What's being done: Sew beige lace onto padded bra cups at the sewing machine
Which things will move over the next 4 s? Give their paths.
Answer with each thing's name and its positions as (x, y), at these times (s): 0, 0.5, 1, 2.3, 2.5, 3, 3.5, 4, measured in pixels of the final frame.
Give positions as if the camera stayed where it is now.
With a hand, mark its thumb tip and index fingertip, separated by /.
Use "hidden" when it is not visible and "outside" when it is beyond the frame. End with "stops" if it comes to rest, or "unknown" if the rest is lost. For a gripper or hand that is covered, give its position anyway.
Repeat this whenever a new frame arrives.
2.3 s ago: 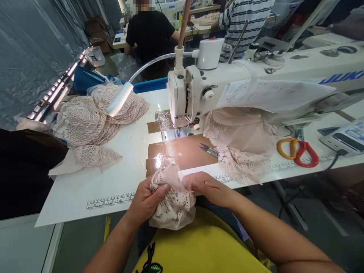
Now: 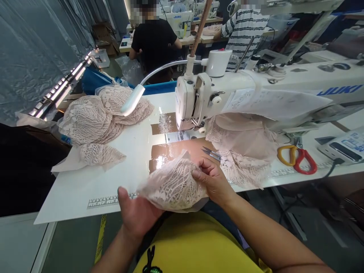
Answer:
beige lace-covered bra cup: (173, 186) (184, 173) (169, 196) (174, 190) (175, 191) (183, 185) (181, 160) (180, 145)
left hand: (125, 183)/(163, 172) (168, 217)/(165, 233) (151, 208)/(155, 215) (167, 187)/(172, 191) (171, 184)/(175, 189) (180, 178)/(178, 184) (166, 141)/(164, 146) (183, 148)/(183, 154)
right hand: (190, 172)/(192, 171) (194, 162)/(196, 163) (185, 193)/(188, 191) (177, 174)/(175, 177) (174, 184)/(174, 182) (179, 174)/(184, 179) (201, 146)/(198, 150) (191, 151)/(187, 153)

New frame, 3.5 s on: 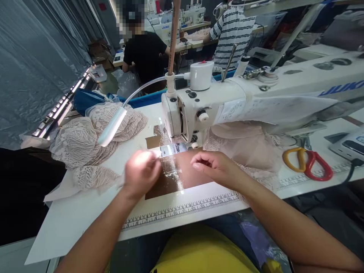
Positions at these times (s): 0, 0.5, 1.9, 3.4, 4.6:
beige lace-covered bra cup: (172, 188) (172, 166) (155, 154) (126, 188) (180, 232)
left hand: (158, 160)/(157, 165) (178, 164)/(180, 170) (171, 155)/(174, 146) unknown
right hand: (196, 163)/(194, 167) (188, 165)/(184, 167) (188, 159)/(179, 155) (163, 224)/(152, 176) (193, 227)/(180, 211)

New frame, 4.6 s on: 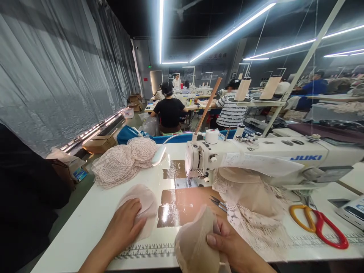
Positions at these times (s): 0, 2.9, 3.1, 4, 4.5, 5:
beige lace-covered bra cup: (198, 241) hidden hidden (191, 247) (190, 234) (180, 229)
oval pad with sheer mesh: (138, 209) (86, 223) stops

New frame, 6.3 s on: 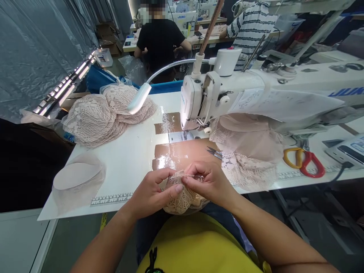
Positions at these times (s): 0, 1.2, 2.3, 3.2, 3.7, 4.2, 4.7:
beige lace-covered bra cup: (183, 195) (186, 193) (174, 151) (171, 139) (166, 141) (172, 169) (176, 166)
left hand: (180, 186)/(181, 186) (174, 162)/(171, 170) unknown
right hand: (184, 177)/(190, 184) (192, 165)/(193, 167) (194, 149)/(188, 150) (196, 147)/(186, 143) (195, 146)/(186, 145) (197, 145)/(190, 147) (193, 149)/(187, 149)

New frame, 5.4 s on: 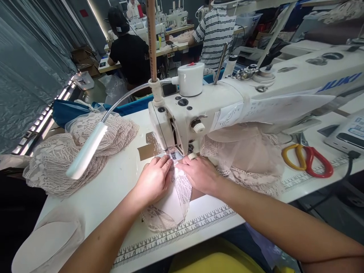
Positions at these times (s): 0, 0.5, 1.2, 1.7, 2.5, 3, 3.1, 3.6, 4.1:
beige lace-covered bra cup: (168, 196) (168, 194) (164, 190) (156, 186) stops
left hand: (171, 172)/(174, 161) (171, 173)/(173, 160) (166, 177)/(171, 158) (170, 182)/(169, 187) (167, 188)/(169, 191) (170, 191)/(181, 186) (170, 191)/(181, 185) (172, 191)/(181, 187) (171, 191)/(182, 181)
right hand: (185, 169)/(177, 167) (186, 168)/(178, 165) (185, 167)/(179, 167) (191, 171)/(184, 173) (192, 192)/(183, 189) (196, 193)/(183, 190) (196, 193)/(183, 190) (196, 193)/(184, 191) (195, 186)/(185, 185)

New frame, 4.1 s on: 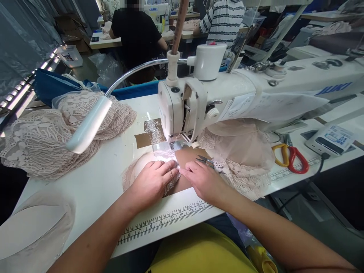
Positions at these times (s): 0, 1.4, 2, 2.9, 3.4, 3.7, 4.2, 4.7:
beige lace-covered bra cup: (152, 171) (151, 161) (149, 154) (151, 156) (160, 178) (160, 177) (157, 169) (157, 168)
left hand: (169, 178)/(179, 170) (160, 165)/(173, 155) (163, 163)/(175, 155) (161, 156)/(164, 149) (170, 163)/(172, 154) (169, 164)/(174, 154) (166, 160)/(168, 154) (170, 167)/(174, 157)
right hand: (192, 175)/(181, 174) (186, 166)/(182, 167) (183, 160)/(176, 157) (182, 156)/(174, 153) (182, 159)/(175, 158) (182, 159)/(177, 160) (178, 168)/(176, 170) (180, 162)/(176, 162)

